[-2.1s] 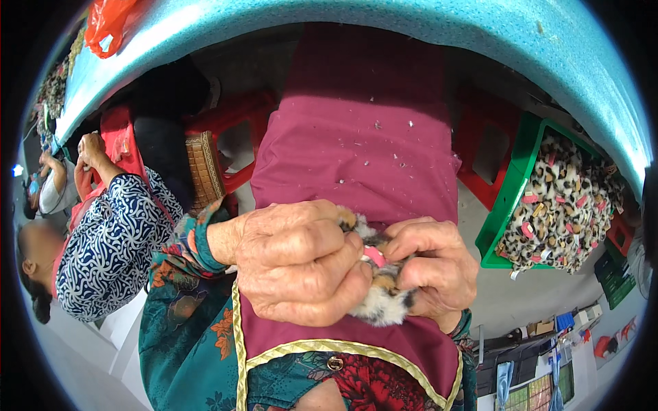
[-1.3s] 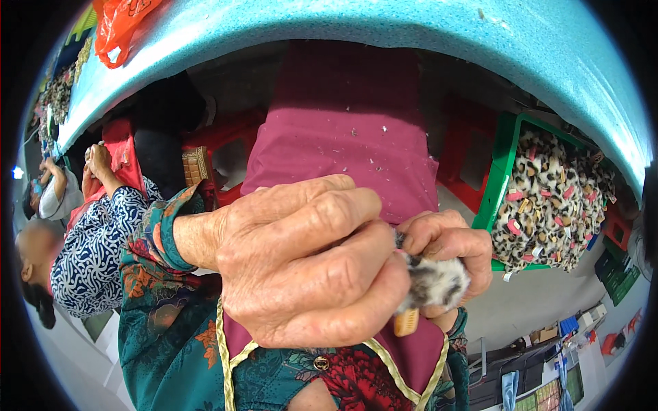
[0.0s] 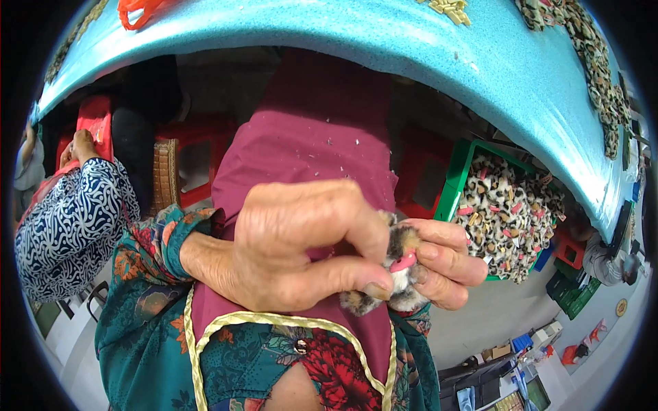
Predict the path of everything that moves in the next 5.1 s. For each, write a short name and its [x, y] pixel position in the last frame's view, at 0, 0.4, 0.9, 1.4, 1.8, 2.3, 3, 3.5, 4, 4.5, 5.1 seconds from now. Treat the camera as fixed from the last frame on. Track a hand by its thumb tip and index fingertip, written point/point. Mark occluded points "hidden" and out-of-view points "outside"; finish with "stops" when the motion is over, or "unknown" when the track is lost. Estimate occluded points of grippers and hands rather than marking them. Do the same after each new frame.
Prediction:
leopard-print furry piece with pink loop and tan tag: [397, 269] [371, 253] [348, 259] [360, 237] [375, 238] [379, 241] [374, 240] [375, 237] [364, 223] [358, 218] [351, 211]
left hand: [383, 290]/[373, 258] [381, 263]/[375, 208] [345, 274]/[351, 220] [363, 255]/[362, 211] [366, 270]/[361, 235] [366, 264]/[365, 229] [355, 262]/[360, 232] [362, 253]/[362, 221] [365, 249]/[346, 193] [345, 218]/[340, 177] [329, 203]/[340, 164]
right hand: [375, 268]/[415, 264] [361, 262]/[387, 262] [350, 277]/[361, 251] [355, 239]/[375, 234] [344, 246]/[390, 242] [351, 246]/[390, 247] [354, 245]/[378, 246] [349, 239]/[379, 238] [352, 237]/[381, 229] [349, 231]/[370, 216] [347, 219]/[370, 197]

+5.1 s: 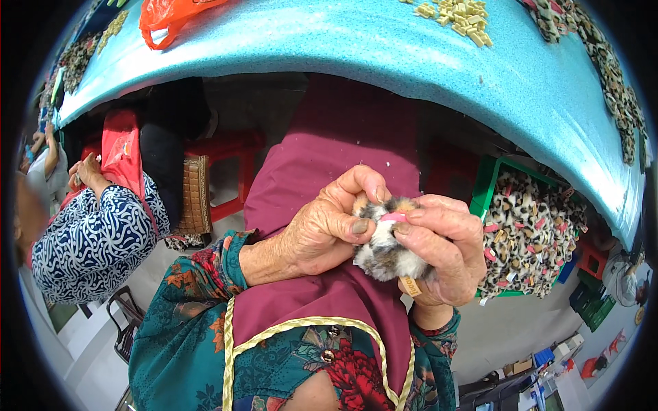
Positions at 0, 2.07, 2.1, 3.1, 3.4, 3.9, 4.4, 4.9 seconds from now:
leopard-print furry piece with pink loop and tan tag: [387, 238] [406, 237] [404, 237] [369, 230] [355, 252] [346, 257] stops
left hand: [365, 231]/[374, 190] [398, 251]/[394, 215] [396, 250]/[396, 216] [375, 238]/[366, 216] [358, 253]/[344, 230] [356, 262]/[339, 227] [350, 269]/[333, 237] [351, 263]/[333, 233]
right hand: [381, 245]/[406, 226] [395, 243]/[418, 249] [393, 244]/[416, 251] [365, 242]/[386, 242] [346, 258]/[367, 251] [331, 268]/[359, 258] [328, 272]/[357, 259] [331, 276]/[363, 263]

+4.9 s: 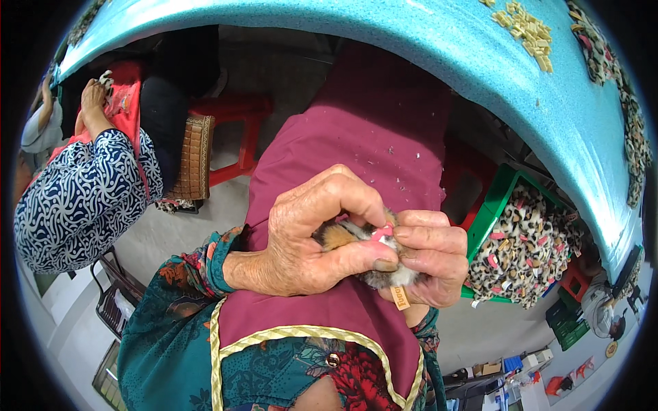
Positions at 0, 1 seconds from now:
leopard-print furry piece with pink loop and tan tag: [378, 250] [394, 243]
left hand: [388, 258]/[376, 224] [386, 272]/[370, 224]
right hand: [359, 267]/[401, 260] [360, 264]/[408, 239]

